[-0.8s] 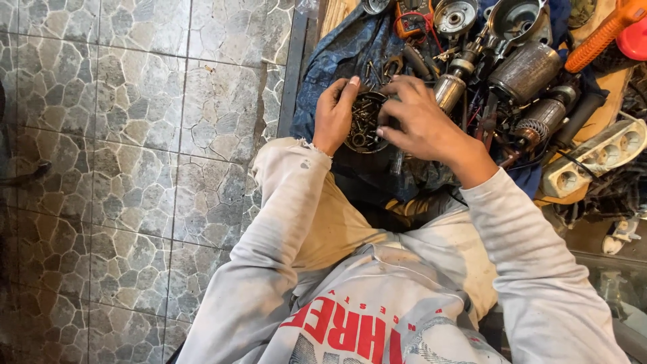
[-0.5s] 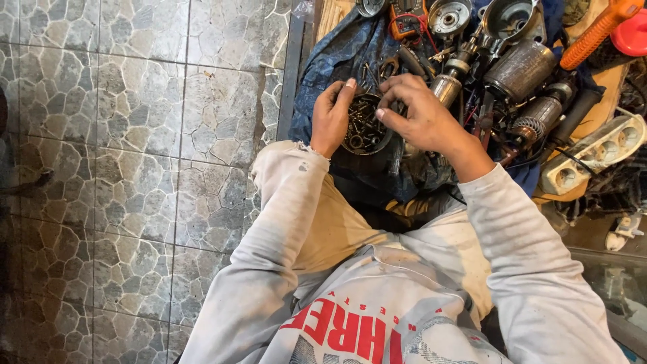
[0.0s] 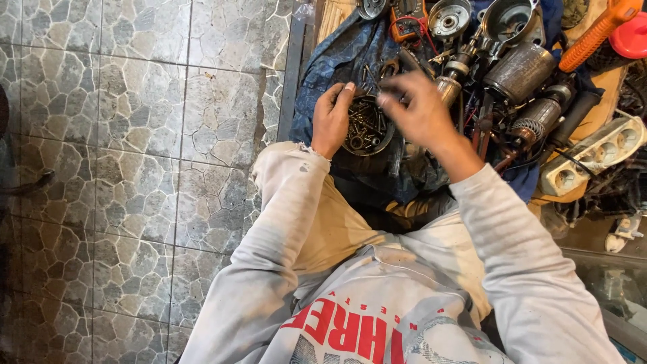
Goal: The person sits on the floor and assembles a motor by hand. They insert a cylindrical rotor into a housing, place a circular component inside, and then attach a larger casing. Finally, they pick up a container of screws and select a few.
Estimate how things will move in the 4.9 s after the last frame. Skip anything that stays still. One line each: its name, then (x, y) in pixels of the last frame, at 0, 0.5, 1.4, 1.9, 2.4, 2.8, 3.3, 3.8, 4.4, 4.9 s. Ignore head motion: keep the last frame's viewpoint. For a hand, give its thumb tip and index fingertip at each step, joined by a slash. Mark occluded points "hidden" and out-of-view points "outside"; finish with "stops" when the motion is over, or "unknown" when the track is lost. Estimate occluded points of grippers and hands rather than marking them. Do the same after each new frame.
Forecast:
left hand: (346, 85)/(360, 94) (356, 137)/(357, 126) (370, 89)/(367, 79) (364, 113)/(368, 91) (362, 129)/(363, 123) (370, 134)/(367, 127) (365, 122)/(361, 123) (367, 90)/(364, 79) (372, 128)/(368, 118) (360, 143)/(360, 130)

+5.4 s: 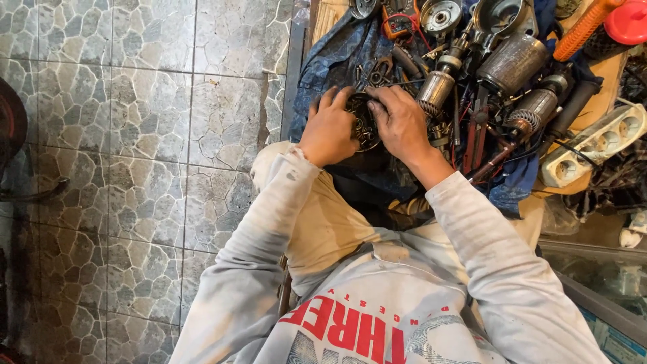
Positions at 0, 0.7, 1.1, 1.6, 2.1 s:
small metal screw: hidden (365, 132) (360, 73) (355, 73) (355, 73)
left hand: (352, 142)/(349, 134) (360, 130)/(357, 125) (362, 82)/(351, 85) (351, 94)/(355, 92) (346, 93)/(351, 96)
right hand: (369, 102)/(368, 92) (371, 103)/(367, 92) (378, 109)/(369, 91) (368, 108)/(367, 95) (359, 141)/(362, 133)

